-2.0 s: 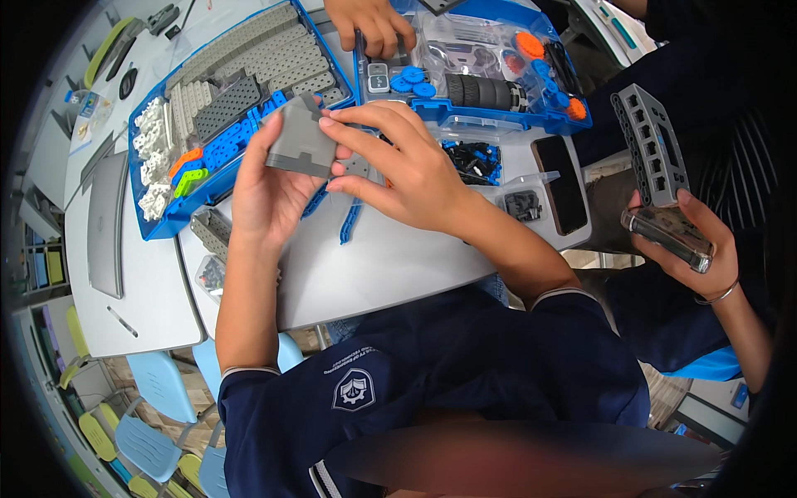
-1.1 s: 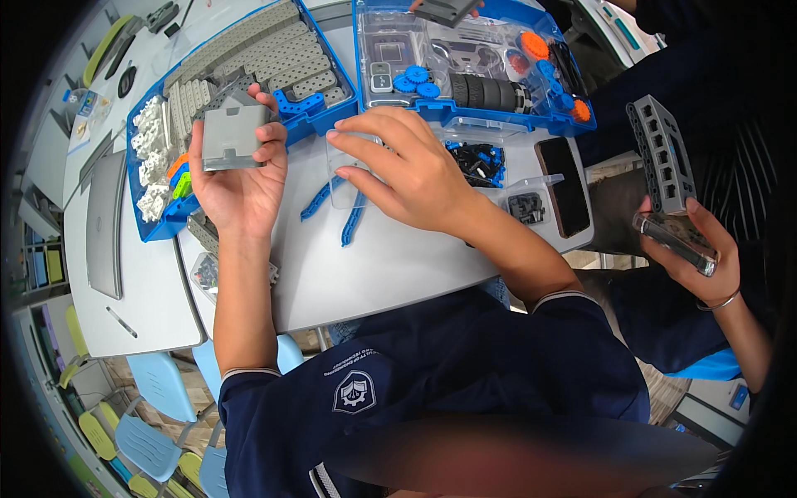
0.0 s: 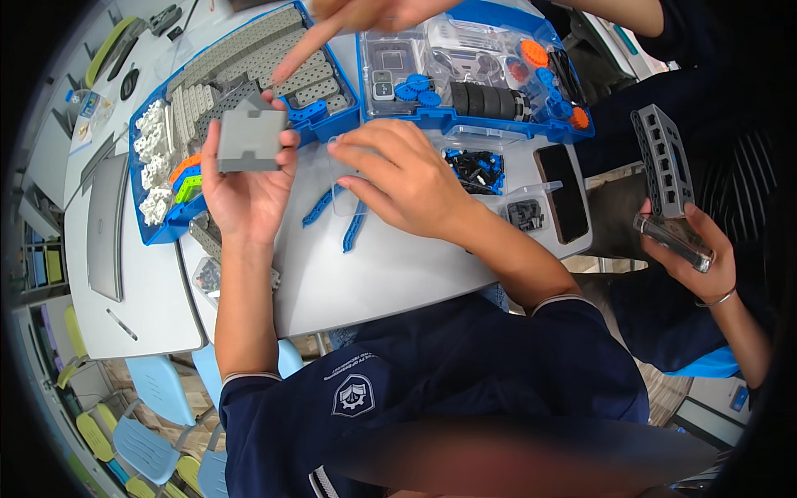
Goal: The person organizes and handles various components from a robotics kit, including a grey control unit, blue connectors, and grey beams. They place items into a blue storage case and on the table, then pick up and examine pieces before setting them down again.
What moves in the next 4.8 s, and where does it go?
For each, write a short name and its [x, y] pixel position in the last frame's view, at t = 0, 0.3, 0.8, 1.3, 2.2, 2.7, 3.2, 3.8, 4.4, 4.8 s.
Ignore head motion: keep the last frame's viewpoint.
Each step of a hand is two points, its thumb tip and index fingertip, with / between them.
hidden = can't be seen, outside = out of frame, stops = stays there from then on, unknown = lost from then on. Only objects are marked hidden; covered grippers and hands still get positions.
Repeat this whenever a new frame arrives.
grey rectangular motor module: [252, 139] [304, 153] [287, 124] stops
dark grey motor module: hidden hidden hidden outside [399, 11] [406, 8] [403, 12] [397, 32] [388, 21] hidden
left hand: [206, 127]/[266, 90] [249, 114]/[322, 104] [234, 105]/[302, 103] [230, 105]/[303, 100] [233, 106]/[304, 98] [231, 102]/[304, 96] [232, 104]/[306, 98] [230, 103]/[303, 96] [226, 106]/[298, 98] [225, 107]/[297, 99]
right hand: [346, 187]/[334, 153] [323, 197]/[324, 111] [377, 16]/[387, 1] outside [389, 5]/[393, 4] [412, 13]/[409, 0] [394, 3]/outside outside [469, 113]/[456, 95] [461, 132]/[450, 115]

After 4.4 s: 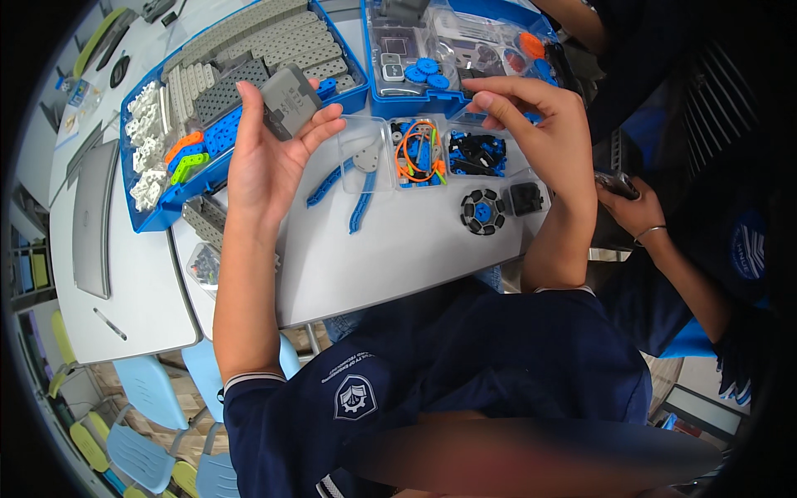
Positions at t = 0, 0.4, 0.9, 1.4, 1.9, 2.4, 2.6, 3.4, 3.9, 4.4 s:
right hand: [478, 99]/[465, 82] [470, 117]/[458, 101] [480, 95]/[456, 91] [505, 67]/[481, 64] [502, 66]/[479, 62] [495, 68]/[475, 65] [490, 69]/[471, 66] [432, 95]/[420, 89] [429, 102]/[419, 96] [427, 104]/[418, 97]

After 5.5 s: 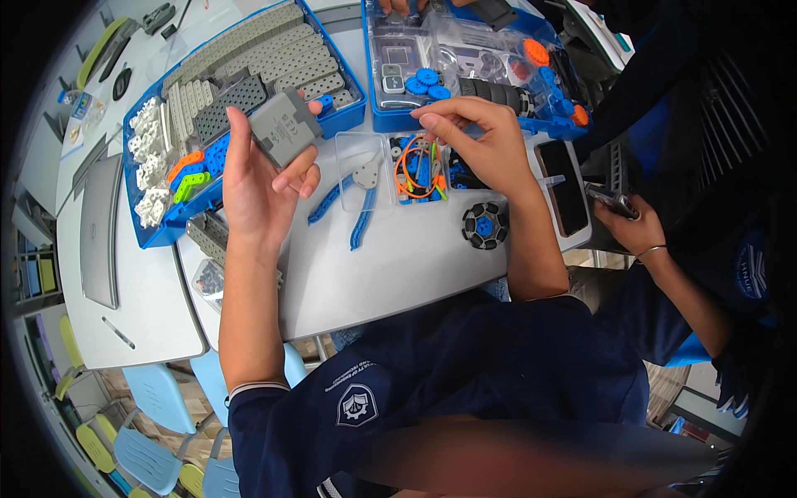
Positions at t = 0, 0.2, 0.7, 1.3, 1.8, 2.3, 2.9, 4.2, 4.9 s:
grey rectangular motor module: [284, 127] [284, 128] [289, 120] [320, 109] [336, 111] [331, 115] [355, 121] [355, 132] [354, 134]
left hand: [224, 111]/[300, 93] [224, 109]/[300, 92] [226, 103]/[309, 86] [268, 105]/[314, 96] [311, 113]/[329, 94] [301, 111]/[325, 89] [334, 125]/[334, 93] [332, 128]/[335, 106] [331, 127]/[337, 109]
right hand: [423, 121]/[416, 116] [423, 122]/[416, 117] [421, 108]/[413, 99] [338, 133]/[338, 89] [343, 129]/[327, 92] [332, 148]/[318, 95] [347, 151]/[335, 96] [349, 157]/[333, 110] [345, 161]/[345, 114]

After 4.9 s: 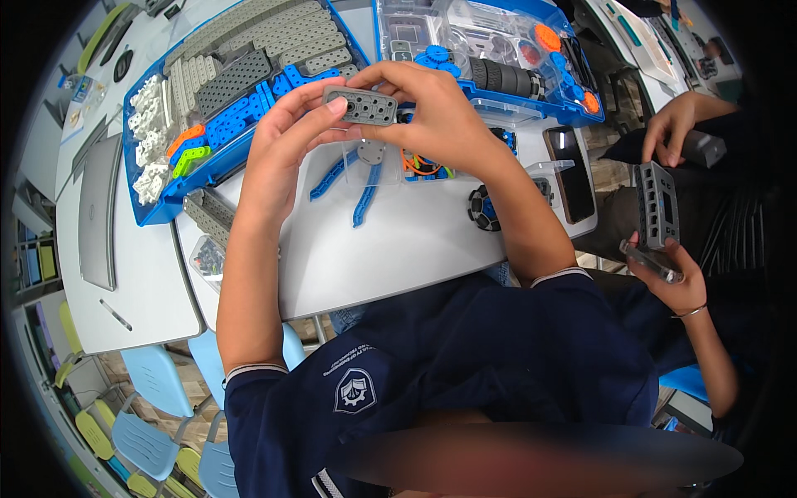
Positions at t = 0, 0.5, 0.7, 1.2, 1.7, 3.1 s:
grey rectangular motor module: [361, 107] [369, 91] [397, 56] [342, 264] [306, 254] [303, 253]
black omni wheel with blue hub: [488, 208] [488, 208] [488, 208] [488, 208] [488, 208] [464, 241]
left hand: [337, 98]/[344, 83] [342, 94]/[348, 79] [333, 75]/[345, 62] [164, 242]/[143, 214] [226, 250]/[174, 245] [466, 264]/[452, 206]
right hand: [351, 134]/[352, 88] [362, 117]/[351, 74] [380, 82]/[379, 41] [364, 261]/[322, 246] [329, 278]/[301, 252] [467, 209]/[465, 206]

